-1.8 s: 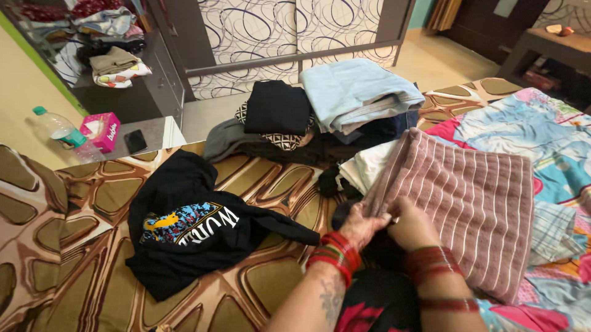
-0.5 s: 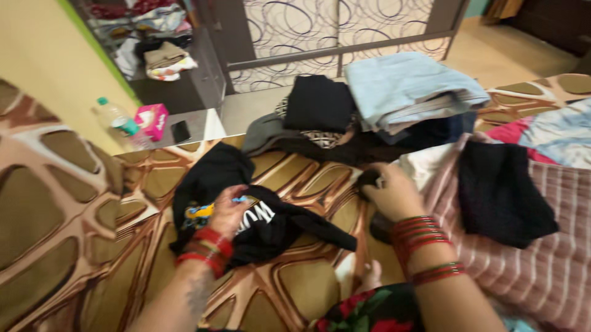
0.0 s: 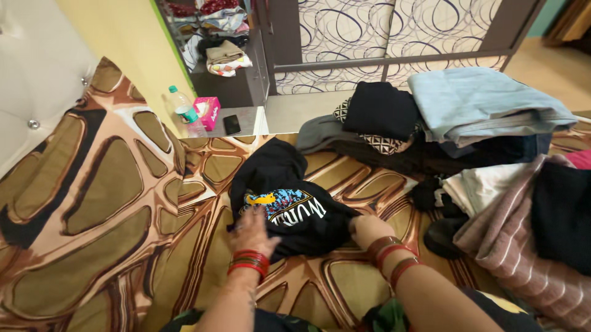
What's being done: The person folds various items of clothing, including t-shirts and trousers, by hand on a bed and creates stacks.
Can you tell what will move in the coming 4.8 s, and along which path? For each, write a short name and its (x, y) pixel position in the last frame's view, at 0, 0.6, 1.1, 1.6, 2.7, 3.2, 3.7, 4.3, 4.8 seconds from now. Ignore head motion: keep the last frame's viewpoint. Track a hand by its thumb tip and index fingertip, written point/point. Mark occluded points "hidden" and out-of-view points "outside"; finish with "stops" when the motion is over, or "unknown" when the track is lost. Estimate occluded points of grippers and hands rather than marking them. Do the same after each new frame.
black graphic t-shirt: (286, 207) (272, 204) (229, 211) (240, 214) (295, 218) (297, 217) (291, 215) (289, 216) (287, 211)
left hand: (279, 243)/(259, 208) (310, 247)/(302, 209) (205, 196)/(193, 190) (178, 203)/(161, 200) (209, 227)/(178, 228) (216, 217)/(209, 238) (204, 258)/(177, 253) (172, 250)/(148, 254) (147, 238)/(154, 240)
right hand: (351, 238)/(350, 222) (337, 219)/(337, 210) (292, 204)/(286, 173) (350, 194)/(346, 181) (399, 210)/(405, 204) (405, 227)/(418, 221) (406, 207)/(395, 220) (442, 213)/(450, 205) (426, 224)/(436, 213)

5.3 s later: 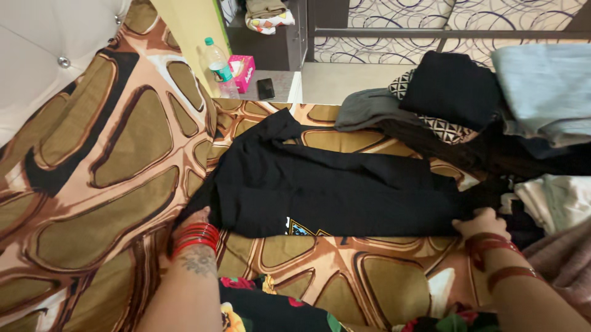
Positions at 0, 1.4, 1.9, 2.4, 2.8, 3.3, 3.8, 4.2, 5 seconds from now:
black graphic t-shirt: (323, 189) (330, 205) (327, 206) (322, 196) (325, 196) (321, 197) (322, 194) (328, 198) (321, 197)
left hand: (200, 204)/(200, 205) (264, 212)/(257, 199) (215, 228)/(203, 219) (256, 208)/(237, 182) (323, 224)/(314, 197) (300, 213)/(295, 198) (223, 208)/(189, 188) (229, 196)/(228, 189) (196, 223)/(187, 218)
right hand: (451, 222)/(477, 212) (442, 155)/(457, 148) (428, 231)/(432, 216) (393, 200)/(400, 177) (353, 219)/(359, 194) (418, 204)/(439, 187) (287, 222)/(286, 211) (279, 227)/(275, 213) (385, 248)/(377, 215)

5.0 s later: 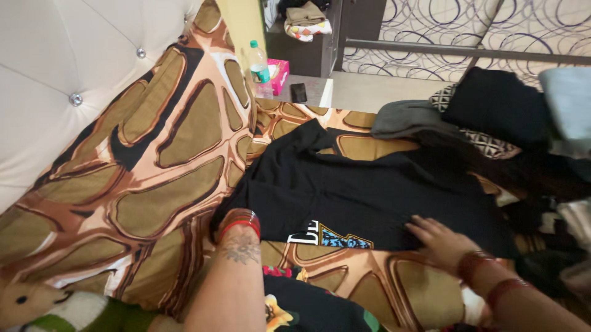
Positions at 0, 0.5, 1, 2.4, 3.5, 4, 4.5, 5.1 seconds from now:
black graphic t-shirt: (351, 201) (350, 199) (357, 222) (360, 221) (346, 232) (345, 232) (349, 234) (339, 234)
left hand: (230, 217)/(221, 211) (234, 219)/(222, 214) (234, 201)/(214, 191) (338, 175)/(341, 155) (312, 215)/(319, 218) (346, 232)/(356, 217) (369, 249)/(361, 218) (330, 200)/(327, 192)
right hand: (413, 257)/(406, 224) (469, 237)/(460, 234) (467, 241)/(458, 240) (468, 189)/(468, 179) (488, 242)/(487, 232) (443, 234)/(430, 220) (423, 228)/(448, 209) (419, 228)/(434, 211)

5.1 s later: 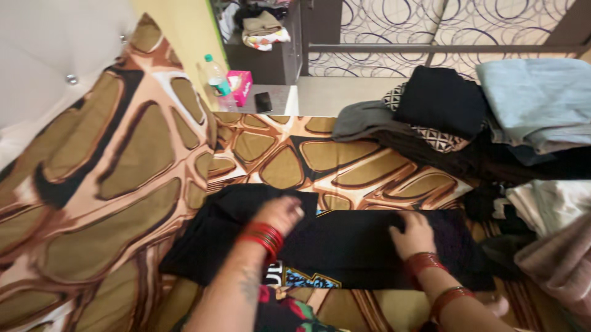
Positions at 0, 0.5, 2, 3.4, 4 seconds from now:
black graphic t-shirt: (314, 244) (320, 250) (326, 255) (337, 248) (388, 247)
left hand: (300, 211)/(297, 202) (205, 209)/(201, 203) (219, 210)/(215, 212) (243, 208)/(238, 198) (335, 226)/(322, 211)
right hand: (395, 229)/(407, 210) (314, 212)/(314, 217) (292, 243)/(292, 239) (258, 234)/(263, 215) (439, 227)/(434, 224)

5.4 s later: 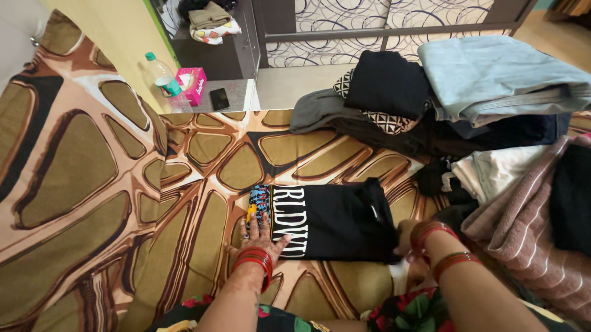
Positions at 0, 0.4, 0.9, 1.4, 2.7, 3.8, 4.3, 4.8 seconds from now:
left hand: (291, 235)/(264, 213) (293, 213)/(275, 190) (299, 213)/(279, 194) (296, 212)/(293, 193) (289, 232)/(269, 208) (304, 205)/(298, 187) (287, 201)/(268, 185) (275, 232)/(247, 215)
right hand: (392, 251)/(396, 238) (365, 187)/(378, 178) (379, 186)/(381, 172) (307, 212)/(317, 188) (345, 236)/(337, 209) (312, 213)/(315, 193) (342, 197)/(359, 178) (337, 235)/(356, 206)

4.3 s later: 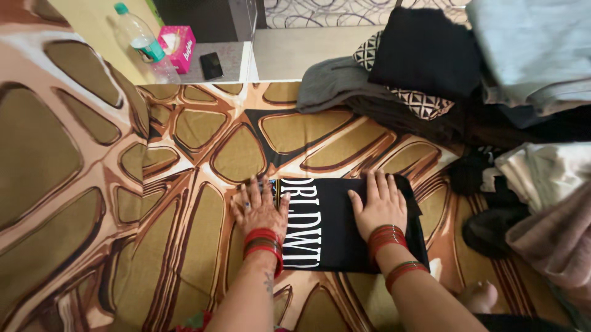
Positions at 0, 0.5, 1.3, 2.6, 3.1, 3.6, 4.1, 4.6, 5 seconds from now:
black graphic t-shirt: (331, 223) (322, 218) (309, 222) (338, 230) (338, 229) (334, 227) (323, 216) (380, 124) (391, 110)
left hand: (286, 195)/(263, 175) (271, 229)/(239, 208) (257, 204)/(254, 188) (336, 212)/(325, 185) (333, 230)/(320, 200) (322, 250)/(304, 218) (294, 209)/(294, 204) (340, 155)/(350, 148) (377, 139)/(374, 142)
right hand: (352, 191)/(373, 169) (345, 238)/(369, 204) (292, 283)/(286, 249) (340, 211)/(349, 186) (338, 220)/(354, 191) (342, 248)/(362, 214) (343, 225)/(340, 223) (430, 151)/(427, 121) (428, 133)/(435, 106)

